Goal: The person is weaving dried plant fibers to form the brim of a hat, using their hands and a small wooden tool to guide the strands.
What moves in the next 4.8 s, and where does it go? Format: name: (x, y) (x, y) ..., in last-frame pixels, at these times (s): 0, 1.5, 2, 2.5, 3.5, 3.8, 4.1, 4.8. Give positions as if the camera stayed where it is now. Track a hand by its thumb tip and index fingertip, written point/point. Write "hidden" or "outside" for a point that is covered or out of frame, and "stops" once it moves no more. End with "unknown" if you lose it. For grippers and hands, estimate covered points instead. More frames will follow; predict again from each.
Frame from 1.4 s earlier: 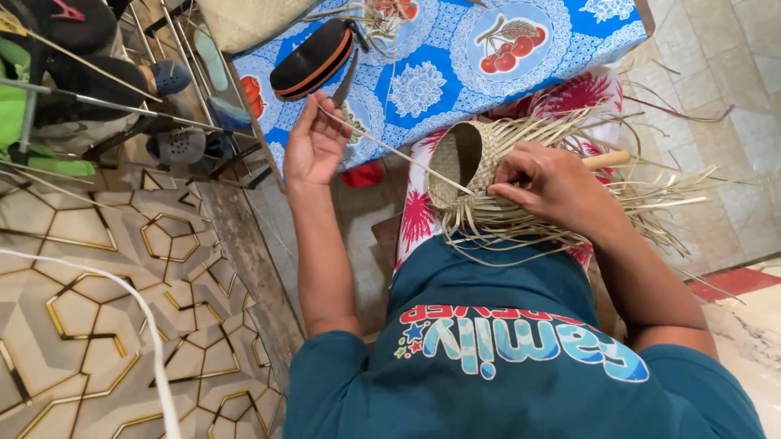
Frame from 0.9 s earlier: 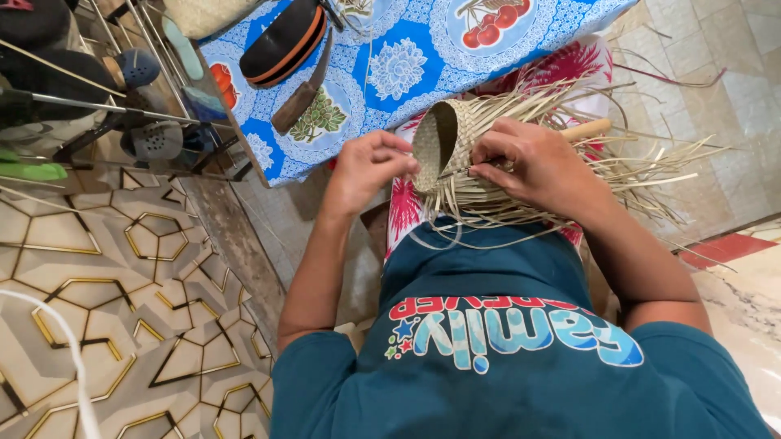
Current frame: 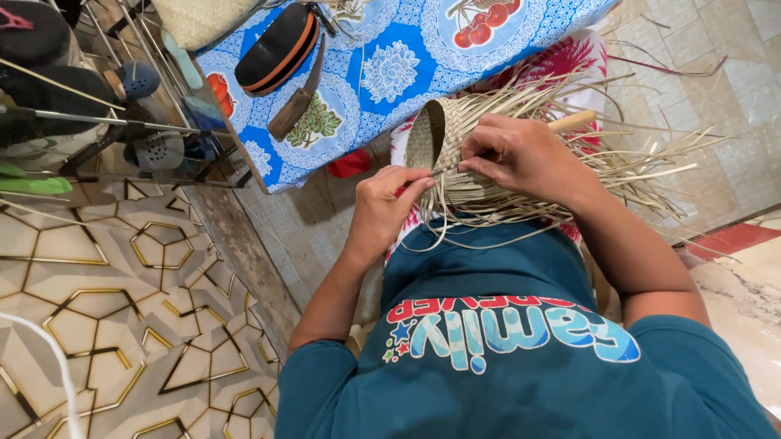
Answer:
wooden-handled weaving tool: (559, 124) (566, 129) (607, 110) (621, 119) (598, 102) (597, 98) (592, 103) hidden
left hand: (431, 184)/(432, 175) (439, 181)/(431, 149) (414, 180)/(417, 174) (414, 182)/(422, 181) (423, 188)/(424, 181) (407, 181)/(425, 181) (423, 182)/(425, 183) (429, 161)/(445, 157)
right hand: (468, 168)/(476, 160) (474, 172)/(470, 166) (519, 142)/(473, 139) (613, 114)/(614, 84) (571, 106)/(568, 104) (577, 106)/(574, 105) (571, 111)/(569, 110) (514, 187)/(508, 180)

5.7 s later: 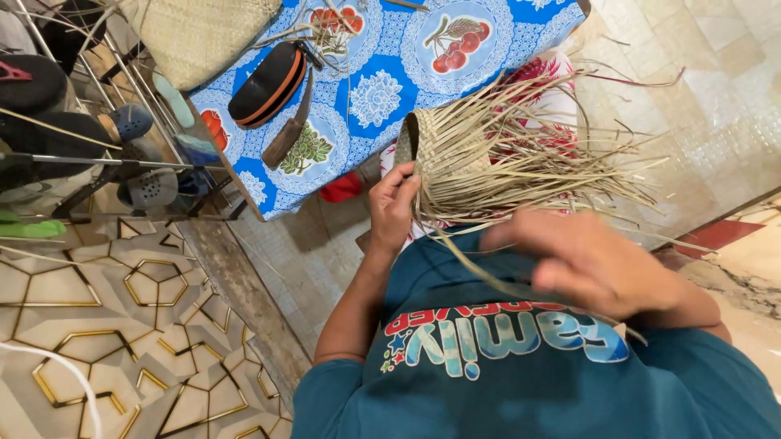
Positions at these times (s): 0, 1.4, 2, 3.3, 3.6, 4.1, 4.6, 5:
wooden-handled weaving tool: hidden (571, 136) (551, 129) (546, 145) (544, 146) (547, 153) stops
left hand: (417, 178)/(425, 168) (421, 180)/(430, 183) (420, 180)/(428, 186) (434, 188)/(432, 181) (418, 173)/(419, 171) (238, 39)/(249, 39) outside (296, 82)/(310, 72)
right hand: (535, 277)/(473, 240) (463, 167)/(482, 165) (446, 173)/(468, 168) (444, 178)/(464, 172) (443, 178)/(466, 171) (447, 182)/(467, 177) (448, 186)/(472, 181) (448, 182)/(464, 176)

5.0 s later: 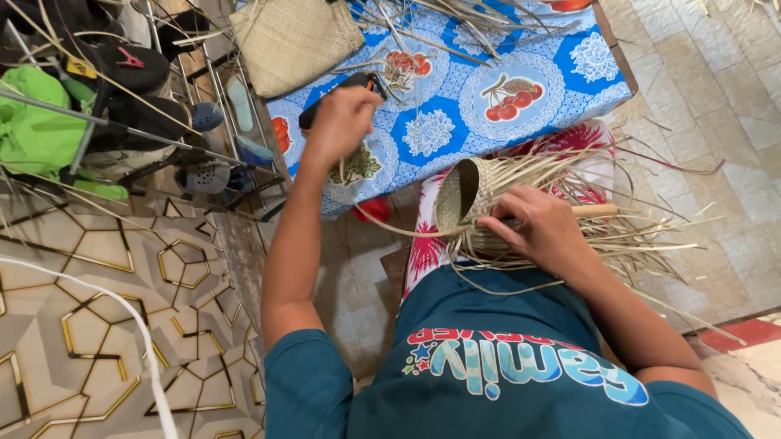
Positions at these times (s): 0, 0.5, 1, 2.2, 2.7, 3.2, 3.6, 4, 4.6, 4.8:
wooden-handled weaving tool: (582, 212) (582, 203) (579, 198) (577, 197) (573, 200) stops
left hand: (370, 110)/(383, 104) (450, 220)/(455, 214) (450, 216)/(454, 204) (458, 213)/(464, 204) (460, 212)/(463, 203) (457, 215)/(458, 208) (456, 216)/(458, 205) (459, 218)/(464, 210) (460, 216)/(461, 204) (457, 216)/(458, 211)

